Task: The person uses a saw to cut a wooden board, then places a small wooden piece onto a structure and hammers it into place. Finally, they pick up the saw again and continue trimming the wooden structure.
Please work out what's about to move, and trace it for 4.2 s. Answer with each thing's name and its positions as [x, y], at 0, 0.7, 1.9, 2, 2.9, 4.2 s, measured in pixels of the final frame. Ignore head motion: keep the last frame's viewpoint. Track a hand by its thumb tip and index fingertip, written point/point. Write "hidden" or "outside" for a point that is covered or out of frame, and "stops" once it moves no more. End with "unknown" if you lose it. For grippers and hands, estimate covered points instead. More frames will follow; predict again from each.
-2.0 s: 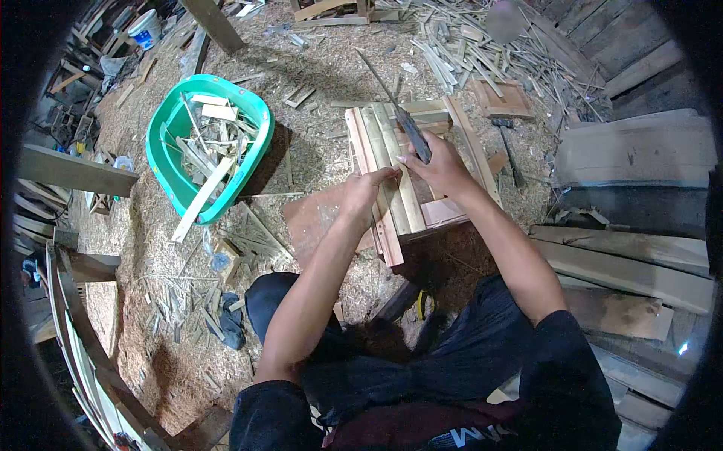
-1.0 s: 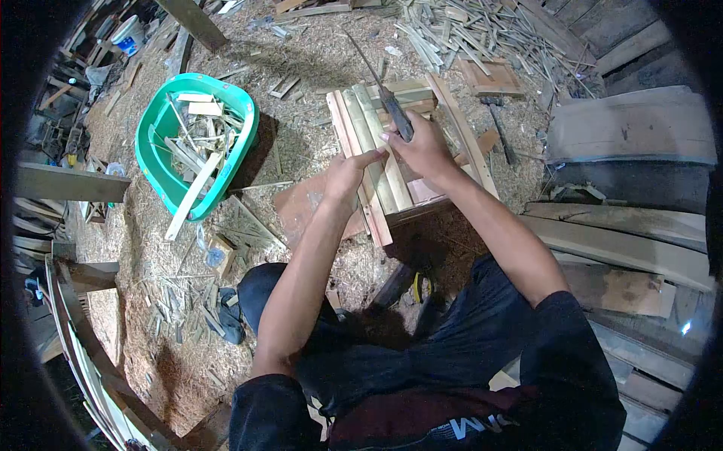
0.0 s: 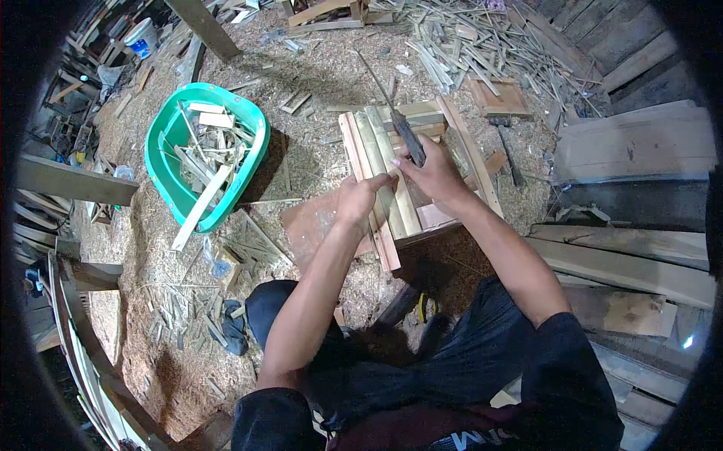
hand saw with dark handle: [394, 112] [402, 100] hidden hidden hidden [80, 386]
pale narrow wooden strip: [394, 169] [397, 156] hidden hidden hidden [104, 408]
left hand: [391, 175]/[391, 175] [367, 158]/[363, 167] unknown

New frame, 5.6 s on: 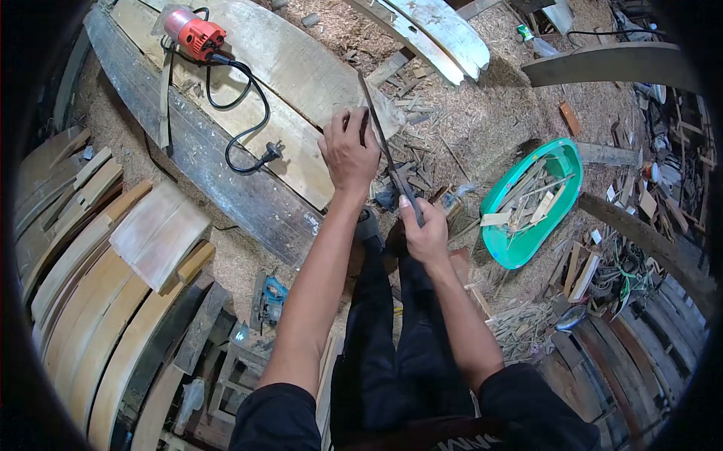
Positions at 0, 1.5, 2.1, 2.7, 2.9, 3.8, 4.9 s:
hand saw with dark handle: [390, 161] [385, 145] [386, 144] [386, 145] [394, 159] [383, 144] [384, 141]
left hand: [369, 127]/[363, 110] [369, 125]/[363, 109] [368, 124]/[362, 109] [365, 123]/[354, 113] stops
right hand: [403, 201]/[407, 219] [397, 183]/[402, 203] [400, 181]/[405, 201] [399, 181]/[403, 200] [405, 192]/[409, 211] [396, 178]/[399, 193] [398, 181]/[401, 194]

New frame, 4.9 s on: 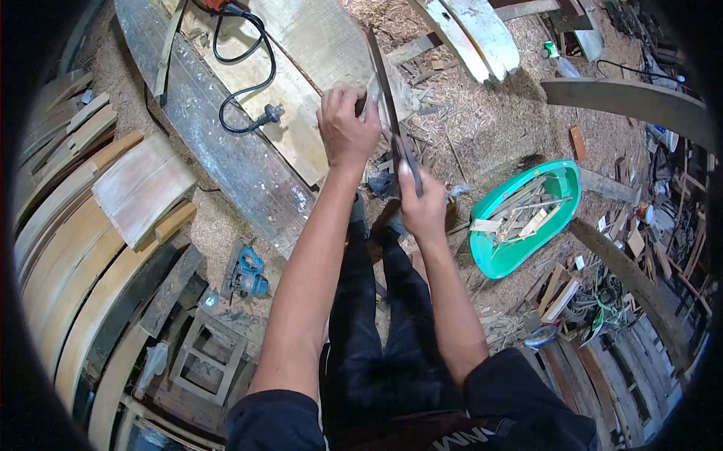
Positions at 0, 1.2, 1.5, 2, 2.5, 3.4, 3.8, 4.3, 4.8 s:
hand saw with dark handle: [394, 124] [393, 104] [399, 120] [394, 88] [394, 75] [402, 108] [405, 106] [391, 57] [398, 84]
pale narrow wooden strip: [368, 99] [365, 78] [367, 77] [372, 59] [373, 56] stops
left hand: [370, 100]/[364, 93] [356, 64]/[324, 50] [350, 57]/[305, 48] [362, 47]/[324, 26] [357, 49]/[319, 30] [355, 45]/[321, 27] [354, 44]/[319, 26] unknown
right hand: [402, 169]/[401, 183] [406, 141]/[405, 163] [409, 161]/[409, 183] [406, 129]/[409, 152] [405, 115]/[407, 140] [410, 140]/[412, 164] [413, 141]/[415, 167] [408, 93]/[413, 125] [409, 123]/[415, 151]

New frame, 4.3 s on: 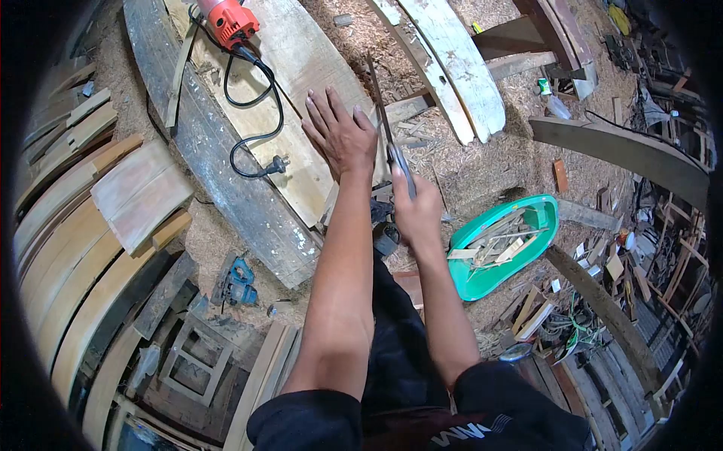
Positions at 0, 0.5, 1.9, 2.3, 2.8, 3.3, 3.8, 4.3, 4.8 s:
hand saw with dark handle: [387, 133] [391, 157] [385, 127] [387, 132] [390, 155] [394, 172] [382, 124] [385, 132] [379, 129]
pale narrow wooden strip: [373, 118] [373, 118] hidden hidden [378, 120] [379, 121] [380, 121] [381, 122] [386, 127]
right hand: [398, 171]/[400, 194] [397, 196]/[400, 215] [391, 166]/[396, 183] [394, 174]/[401, 186] [393, 209]/[403, 221] [396, 217]/[400, 224] [390, 177]/[396, 187] [388, 176]/[396, 188] [382, 172]/[392, 186]

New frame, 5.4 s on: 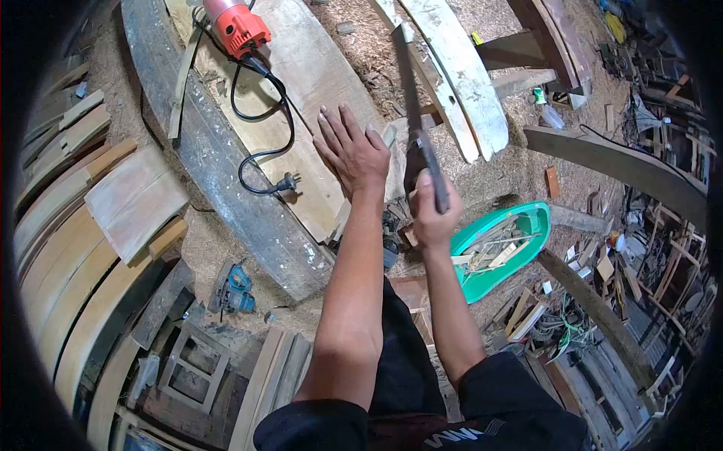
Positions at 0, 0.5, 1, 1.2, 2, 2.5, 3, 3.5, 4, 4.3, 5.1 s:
hand saw with dark handle: [415, 124] [445, 167] [427, 334] [415, 431] hidden hidden hidden hidden hidden hidden [443, 254]
pale narrow wooden strip: [380, 128] [375, 120] [363, 116] stops
right hand: [423, 176]/[418, 191] [482, 219]/[468, 242] [496, 341]/[476, 358] [494, 402]/[473, 416] unknown

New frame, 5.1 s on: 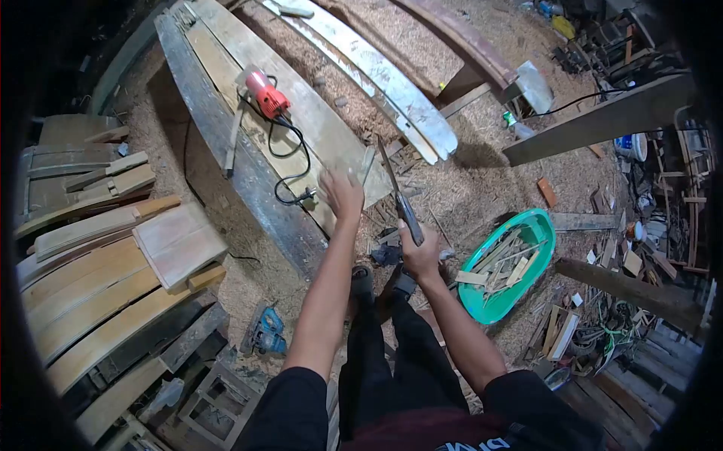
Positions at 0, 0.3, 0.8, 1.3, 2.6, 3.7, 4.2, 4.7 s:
hand saw with dark handle: [398, 194] [383, 178] [378, 163] [369, 148] [371, 140] [377, 165] [376, 163] [367, 138]
pale narrow wooden strip: [365, 167] [370, 171] [375, 188] [380, 191] [385, 190] hidden [382, 191] [387, 191]
left hand: [351, 170]/[328, 165] [349, 157]/[324, 151] stops
right hand: [401, 223]/[405, 238] [387, 206]/[393, 220] [384, 188]/[389, 201] [374, 170]/[380, 184] [376, 162]/[380, 174] [382, 189]/[386, 202] [381, 186]/[387, 200] [372, 157]/[378, 170]

